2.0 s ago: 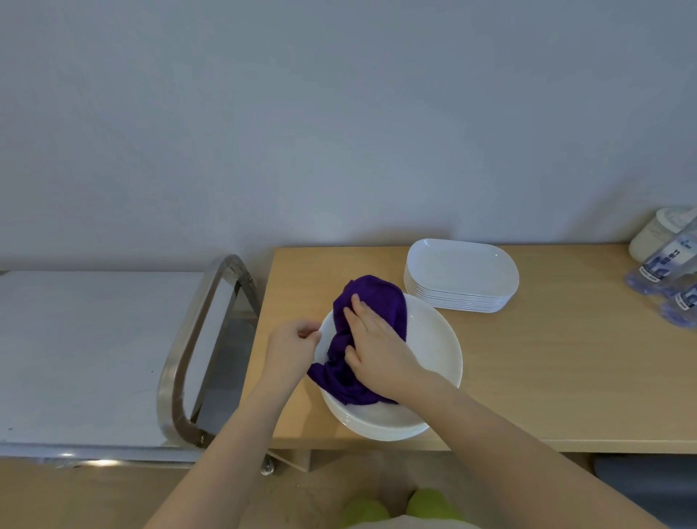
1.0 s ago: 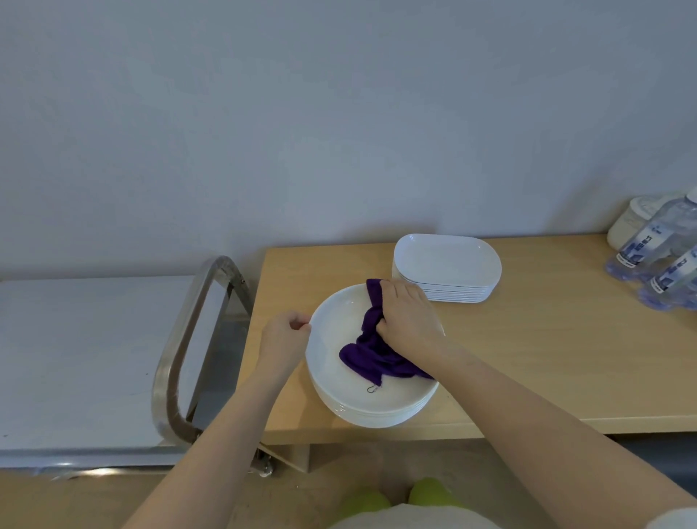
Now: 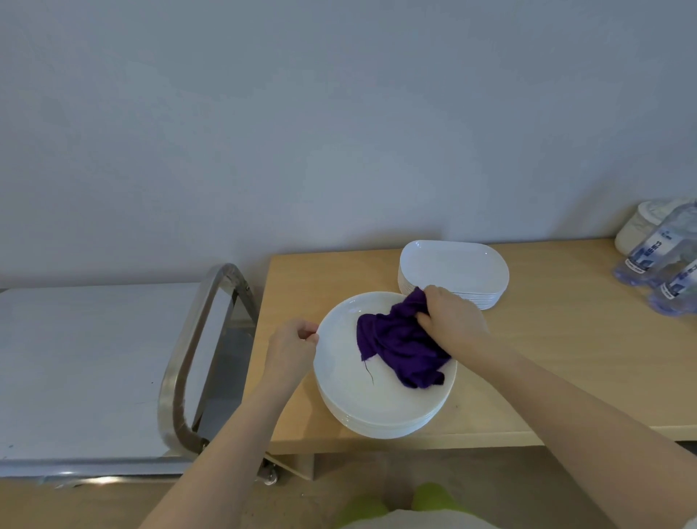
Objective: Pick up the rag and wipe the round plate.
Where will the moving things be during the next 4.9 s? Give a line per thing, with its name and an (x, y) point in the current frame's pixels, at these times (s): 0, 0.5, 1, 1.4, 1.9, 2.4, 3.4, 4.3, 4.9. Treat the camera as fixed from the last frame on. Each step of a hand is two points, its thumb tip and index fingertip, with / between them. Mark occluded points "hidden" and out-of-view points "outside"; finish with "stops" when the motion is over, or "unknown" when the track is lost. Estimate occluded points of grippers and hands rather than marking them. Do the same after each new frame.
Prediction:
purple rag: (405, 340) (409, 343) (392, 320) (363, 325) (400, 337) (388, 305) (422, 327) (389, 306) (432, 311)
right hand: (419, 308)/(429, 304) (386, 328)/(416, 301) (338, 341)/(354, 301) (319, 371)/(319, 336) (398, 371)/(392, 370) (378, 334)/(375, 304) (422, 341)/(418, 300) (379, 311)/(368, 292) (454, 306)/(444, 292)

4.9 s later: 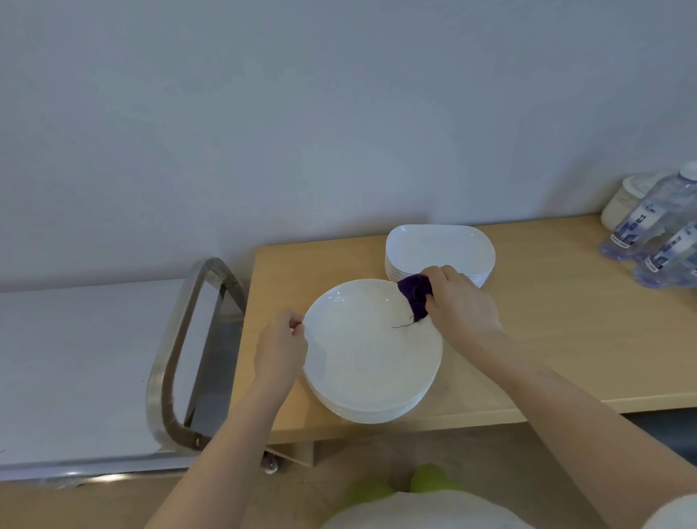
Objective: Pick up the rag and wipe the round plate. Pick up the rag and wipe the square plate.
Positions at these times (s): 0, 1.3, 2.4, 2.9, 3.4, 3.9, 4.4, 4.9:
purple rag: (418, 296) (478, 339) (478, 339) (478, 339) (478, 339) (478, 339) (478, 339) (464, 324)
stack of round white plates: (371, 348) (371, 349) (343, 315) (322, 286) (314, 267) (314, 264) stops
left hand: (296, 322)/(305, 318) (345, 358)/(314, 343) (305, 329)/(288, 313) (286, 299)/(272, 282) (279, 278)/(272, 265) (278, 273)/(268, 259) (291, 251)/(301, 238) (443, 317)/(452, 310)
right hand: (439, 290)/(429, 277) (414, 341)/(418, 314) (392, 318)/(387, 294) (364, 289)/(363, 272) (354, 272)/(355, 260) (350, 266)/(356, 252) (395, 282)/(389, 289) (465, 341)/(457, 324)

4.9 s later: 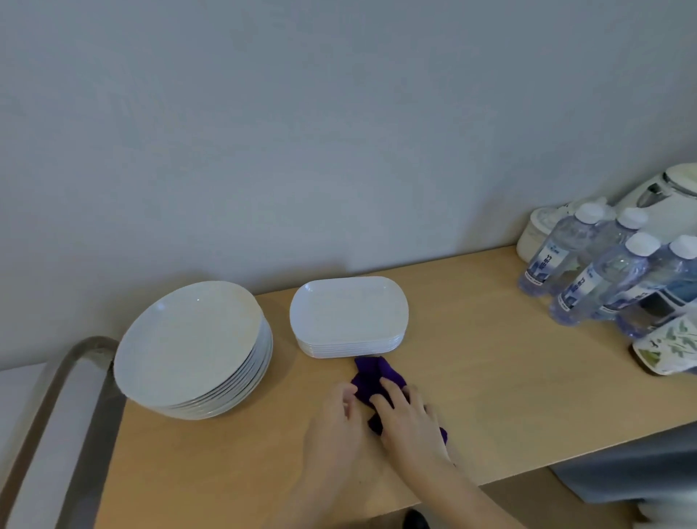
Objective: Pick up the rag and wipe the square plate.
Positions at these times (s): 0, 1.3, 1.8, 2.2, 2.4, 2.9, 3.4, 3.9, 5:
purple rag: (383, 390) (482, 373) (482, 373) (482, 373) (482, 373) (482, 373) (482, 373) (476, 374) (407, 418)
white rounded rectangular plate: (350, 310) (350, 310) (354, 314) (351, 315) (358, 324) (376, 418) (370, 426) (376, 423) (375, 413)
left hand: (351, 399)/(360, 390) (303, 330)/(300, 321) (305, 340)/(311, 319) (301, 350)/(313, 335) (309, 361)/(322, 332) (316, 458)/(312, 441) (317, 465)/(310, 452) (312, 444)/(315, 442) (314, 430)/(319, 415)
right hand: (382, 417)/(374, 394) (399, 313)/(407, 303) (411, 315)/(408, 304) (410, 319)/(406, 303) (416, 331)/(415, 310) (445, 419)/(444, 411) (433, 419)/(432, 394) (437, 378)/(438, 350) (352, 481)/(348, 463)

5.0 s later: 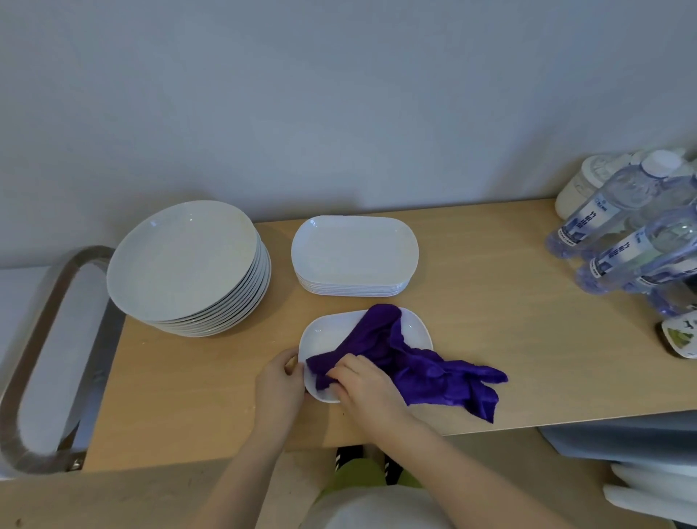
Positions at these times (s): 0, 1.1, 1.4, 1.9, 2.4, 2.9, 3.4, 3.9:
purple rag: (397, 363) (384, 345) (380, 348) (414, 353) (380, 362) (438, 345) (418, 338) (444, 348)
right hand: (334, 412)/(332, 397) (306, 373)/(316, 344) (322, 383)/(320, 357) (350, 358)/(360, 327) (317, 398)/(315, 373) (412, 392)/(412, 370) (353, 358)/(357, 342) (435, 394)/(420, 375)

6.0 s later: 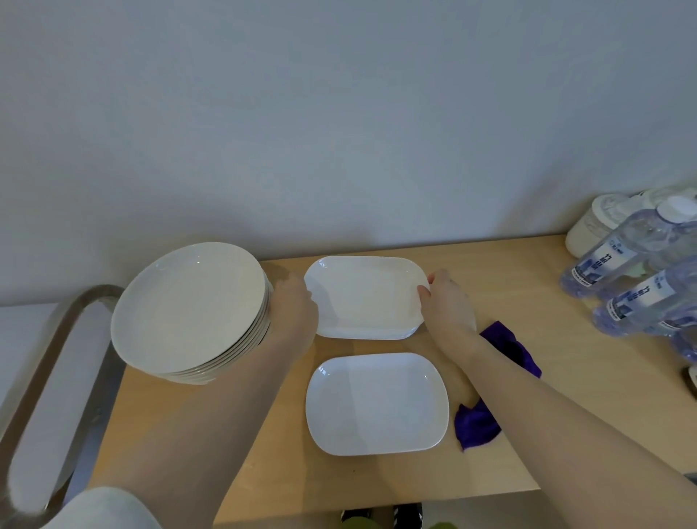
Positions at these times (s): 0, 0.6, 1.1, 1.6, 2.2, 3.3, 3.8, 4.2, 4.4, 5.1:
purple rag: (498, 384) (498, 384) (498, 384) (498, 384) (498, 384) (432, 409) (395, 405) (427, 390) (425, 380) (399, 390)
white rounded rectangular plate: (366, 294) (379, 293) (376, 403) (378, 409) (373, 402) (373, 403) (372, 400) (371, 401) (372, 401) (371, 408)
left hand: (300, 297)/(301, 286) (306, 291)/(305, 282) (299, 413)/(301, 386) (308, 424)/(315, 397) (304, 421)/(305, 391) (308, 403)/(315, 390) (308, 392)/(309, 376) (319, 399)/(320, 386) (309, 407)/(318, 389) (309, 400)/(317, 382)
right hand: (424, 285)/(433, 281) (451, 279)/(454, 275) (451, 389)/(450, 385) (457, 401)/(452, 384) (461, 417)/(460, 392) (342, 383)/(347, 388) (337, 438)/(330, 415) (417, 416)/(413, 395) (405, 396)/(397, 364) (347, 407)/(353, 366)

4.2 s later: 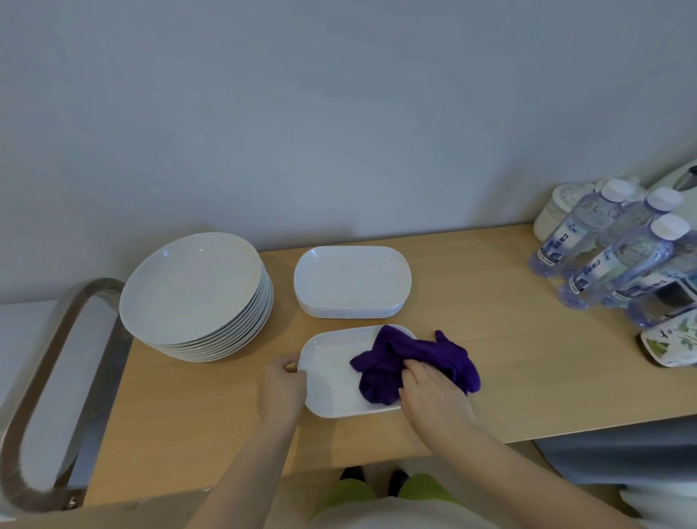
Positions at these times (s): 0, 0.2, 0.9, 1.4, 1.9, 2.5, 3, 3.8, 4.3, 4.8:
purple rag: (412, 362) (410, 353) (386, 363) (423, 358) (378, 369) (410, 368) (414, 360) (452, 358) (455, 372) (455, 372)
left hand: (312, 372)/(313, 360) (303, 378)/(311, 362) (303, 373)/(311, 356) (307, 377)/(307, 358) (295, 380)/(306, 361) (307, 377)/(313, 361) (299, 379)/(305, 363) (297, 340)/(298, 318) (296, 279)/(298, 276) (293, 277)/(288, 269)
right hand: (402, 385)/(399, 368) (392, 367)/(384, 340) (339, 378)/(343, 342) (393, 370)/(401, 339) (307, 400)/(312, 375) (406, 408)/(410, 393) (383, 361)/(388, 339) (469, 323)/(457, 308) (404, 261)/(414, 256) (401, 268)/(414, 268)

